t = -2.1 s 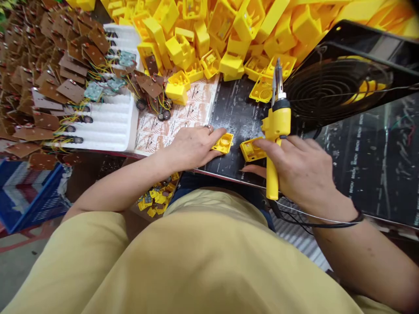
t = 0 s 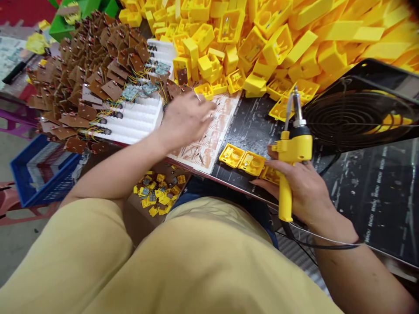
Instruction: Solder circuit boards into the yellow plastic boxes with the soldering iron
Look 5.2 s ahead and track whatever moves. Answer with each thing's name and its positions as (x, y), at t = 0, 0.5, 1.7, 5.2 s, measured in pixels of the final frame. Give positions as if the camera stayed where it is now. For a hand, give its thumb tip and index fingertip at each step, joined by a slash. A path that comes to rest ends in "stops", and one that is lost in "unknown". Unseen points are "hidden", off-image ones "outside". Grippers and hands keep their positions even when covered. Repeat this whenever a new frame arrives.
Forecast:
yellow soldering iron: (293, 152) (301, 156) (248, 136) hidden
teal circuit board with wired parts: hidden (193, 90) (241, 105) (241, 105)
left hand: (212, 126)/(214, 115) (204, 36)/(189, 52) (193, 135)/(194, 137) (223, 157)/(221, 155)
right hand: (257, 176)/(261, 164) (258, 174)/(266, 159) (230, 164)/(228, 154) unknown

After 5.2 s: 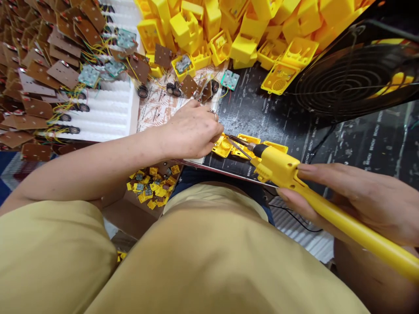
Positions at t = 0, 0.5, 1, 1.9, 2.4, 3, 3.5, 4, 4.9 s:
yellow soldering iron: hidden hidden (293, 173) (280, 175) (297, 161) (323, 141) (300, 129) (291, 132) (317, 138)
yellow plastic box: (275, 148) (275, 148) (275, 148) (275, 148) (275, 148) (275, 148) (273, 153) (269, 152) (264, 150)
yellow plastic box: (247, 143) (247, 143) (247, 143) (247, 143) (247, 143) (247, 143) (247, 143) (247, 143) (237, 142)
left hand: (213, 143)/(211, 142) (206, 131)/(204, 133) (212, 135)/(212, 139) (213, 136)/(209, 139) (212, 137)/(211, 139) (212, 134)/(212, 130) (211, 41)/(207, 48) unknown

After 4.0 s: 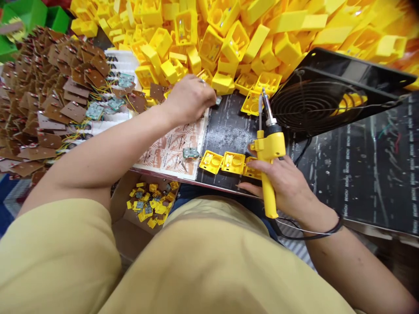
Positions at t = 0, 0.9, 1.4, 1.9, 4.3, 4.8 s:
yellow soldering iron: (269, 150) (288, 156) (295, 166) hidden hidden (283, 191)
yellow plastic box: (233, 163) (225, 160) stops
yellow plastic box: (211, 161) (206, 161) (201, 160) (205, 162) hidden hidden
right hand: (241, 182)/(246, 167) (247, 175)/(256, 172) (262, 180)/(264, 182) unknown

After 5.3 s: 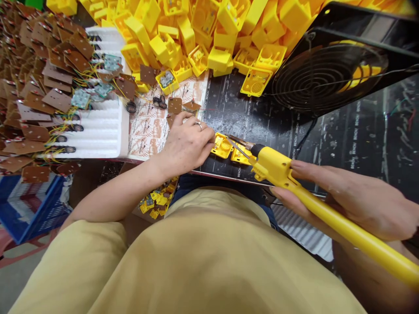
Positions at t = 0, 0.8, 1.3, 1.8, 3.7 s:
yellow soldering iron: (278, 171) hidden hidden (274, 178) (312, 155)
left hand: (210, 140)/(207, 143) (208, 144)/(205, 146) (207, 144)/(206, 149) (208, 144)/(207, 148) (211, 132)/(209, 135)

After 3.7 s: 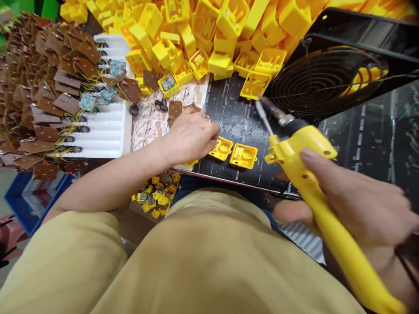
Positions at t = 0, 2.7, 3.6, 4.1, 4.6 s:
yellow soldering iron: (304, 161) hidden hidden (316, 163) (292, 129)
yellow plastic box: hidden hidden hidden (225, 65) (223, 116)
left hand: (209, 135)/(208, 138) (219, 138)/(220, 144) (223, 137)/(220, 145) (225, 77)/(238, 68) (205, 90)/(209, 96)

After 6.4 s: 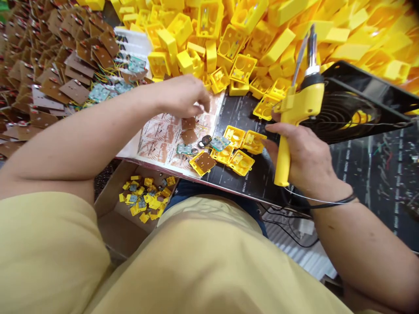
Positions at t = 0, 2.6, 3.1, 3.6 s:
yellow soldering iron: (300, 108) hidden (287, 167) (288, 170)
left hand: (203, 114)/(207, 116) (219, 134)/(219, 136) (218, 135)/(220, 137) (221, 138)/(221, 140)

